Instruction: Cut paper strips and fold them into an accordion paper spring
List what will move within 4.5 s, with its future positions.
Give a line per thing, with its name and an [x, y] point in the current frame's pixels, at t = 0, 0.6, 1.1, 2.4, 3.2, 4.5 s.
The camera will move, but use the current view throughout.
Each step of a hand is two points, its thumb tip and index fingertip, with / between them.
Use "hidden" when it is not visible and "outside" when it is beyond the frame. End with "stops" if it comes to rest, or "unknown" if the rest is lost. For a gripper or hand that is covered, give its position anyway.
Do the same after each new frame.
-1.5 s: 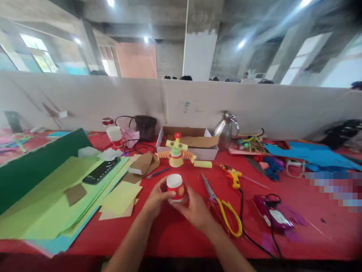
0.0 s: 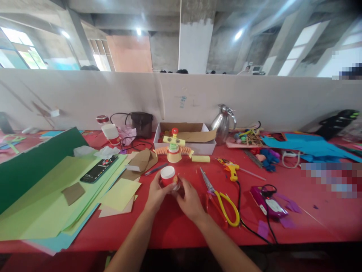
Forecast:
red and white paper cup: [169, 178] [165, 176] [164, 175] [173, 193] [181, 197] [179, 210]
curved brown paper cutout: hidden hidden hidden [157, 210] [165, 213] [32, 202]
left hand: [176, 183]/[168, 169] [173, 181]/[164, 168] [163, 173]/[164, 170] [158, 215]/[161, 209] [152, 219]/[155, 211] [144, 173]/[143, 172]
right hand: [175, 191]/[177, 177] [180, 180]/[178, 186] [184, 185]/[180, 183] [174, 202]/[180, 174] [183, 201]/[185, 180] [183, 218]/[187, 194]

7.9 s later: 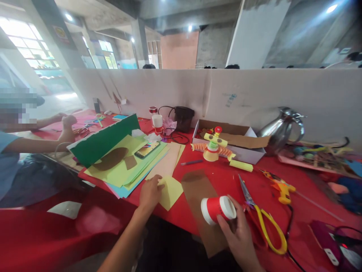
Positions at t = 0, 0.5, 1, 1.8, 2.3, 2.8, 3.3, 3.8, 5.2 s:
red and white paper cup: [218, 209] [210, 202] [213, 205] [211, 197] [214, 200] [214, 200] [212, 196] [210, 193] [214, 195]
small yellow paper sheet: [169, 191] [158, 165] stops
left hand: [161, 185]/[162, 178] [181, 190]/[185, 187] [186, 194]/[194, 191] [186, 191]/[188, 177] [198, 223]/[202, 195] unknown
right hand: [220, 216]/[229, 198] [213, 207]/[222, 192] [212, 212]/[223, 193] [216, 206]/[229, 189] [213, 208]/[200, 194] [184, 217]/[182, 190] [210, 207]/[213, 187] [209, 200]/[213, 182] [210, 200]/[220, 182]

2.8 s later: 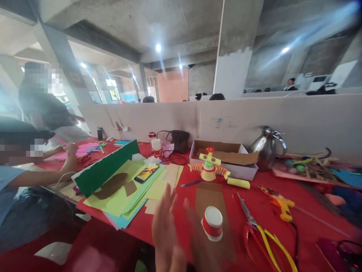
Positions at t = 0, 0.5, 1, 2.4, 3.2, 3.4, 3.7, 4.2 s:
red and white paper cup: [213, 223] [212, 218] [211, 214] [215, 216] stops
right hand: [185, 240]/[182, 212] [210, 228]/[210, 207] [211, 222]/[212, 202] [212, 223]/[219, 202] [211, 224]/[219, 202] [213, 224]/[221, 202] [236, 216]/[231, 203] [231, 254]/[231, 223]

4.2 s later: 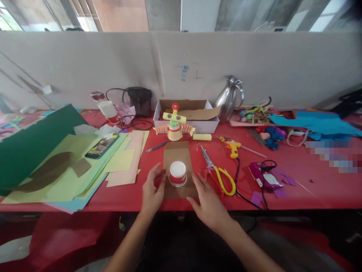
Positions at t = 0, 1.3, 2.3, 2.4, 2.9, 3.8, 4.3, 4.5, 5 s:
left hand: [164, 177]/[160, 164] [174, 186]/[161, 160] [179, 187]/[168, 162] [179, 187]/[168, 162] [175, 189]/[168, 163] [175, 190]/[169, 164] stops
right hand: [191, 197]/[192, 174] [188, 191]/[190, 170] [185, 189]/[187, 168] [185, 190]/[187, 169] [186, 194]/[187, 168] [186, 194]/[187, 171] stops

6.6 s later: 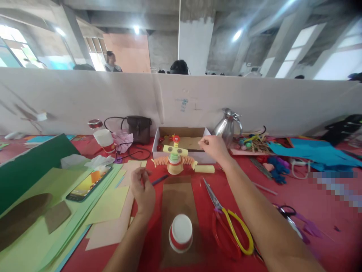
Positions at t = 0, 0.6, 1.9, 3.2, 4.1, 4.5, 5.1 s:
red and white paper cup: [181, 233] [181, 233] [181, 233] [181, 233] [183, 226] [183, 227] [183, 230]
black marker pen: hidden hidden hidden [265, 232] [224, 261] [222, 255] [218, 254]
long brown cardboard piece: [190, 143] [201, 140] stops
left hand: [146, 172]/[146, 171] [157, 180]/[163, 171] [159, 183]/[167, 175] [151, 200]/[150, 190] [183, 252]/[174, 214] [186, 251]/[172, 210] [181, 249]/[176, 211]
right hand: [200, 143]/[199, 146] [189, 147]/[182, 140] [195, 152]/[193, 156] [261, 200]/[237, 200] [209, 239]/[203, 225] [208, 237]/[202, 224] [204, 236]/[199, 225]

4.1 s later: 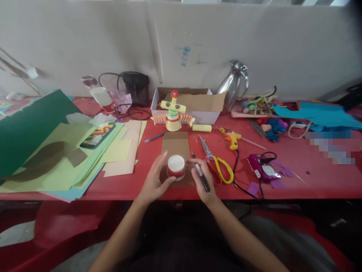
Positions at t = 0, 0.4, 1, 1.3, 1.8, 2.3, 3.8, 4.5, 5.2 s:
red and white paper cup: [176, 167] [176, 167] [175, 169] [175, 169] [155, 150] [137, 121] [122, 123] stops
long peach paper sheet: [130, 147] [130, 147] [130, 147] [130, 147] [130, 147] [130, 147] [130, 147] [118, 146] [154, 172]
black marker pen: [201, 175] [200, 173] [198, 173] [198, 173] [203, 162] [147, 142] [139, 137] [139, 137] hidden
left hand: [173, 177]/[166, 154] [176, 179]/[165, 152] [173, 179]/[169, 153] [173, 179]/[168, 153] [161, 157]/[151, 142] [145, 129]/[136, 123] [89, 179]/[92, 178] [91, 170]/[94, 166] [134, 188]/[130, 179]
right hand: [193, 168]/[191, 161] [193, 168]/[190, 162] [190, 168]/[187, 163] [190, 168]/[187, 163] [195, 157]/[191, 154] [151, 140]/[148, 138] [164, 180]/[158, 179] [146, 189]/[141, 189] [164, 184]/[159, 180]

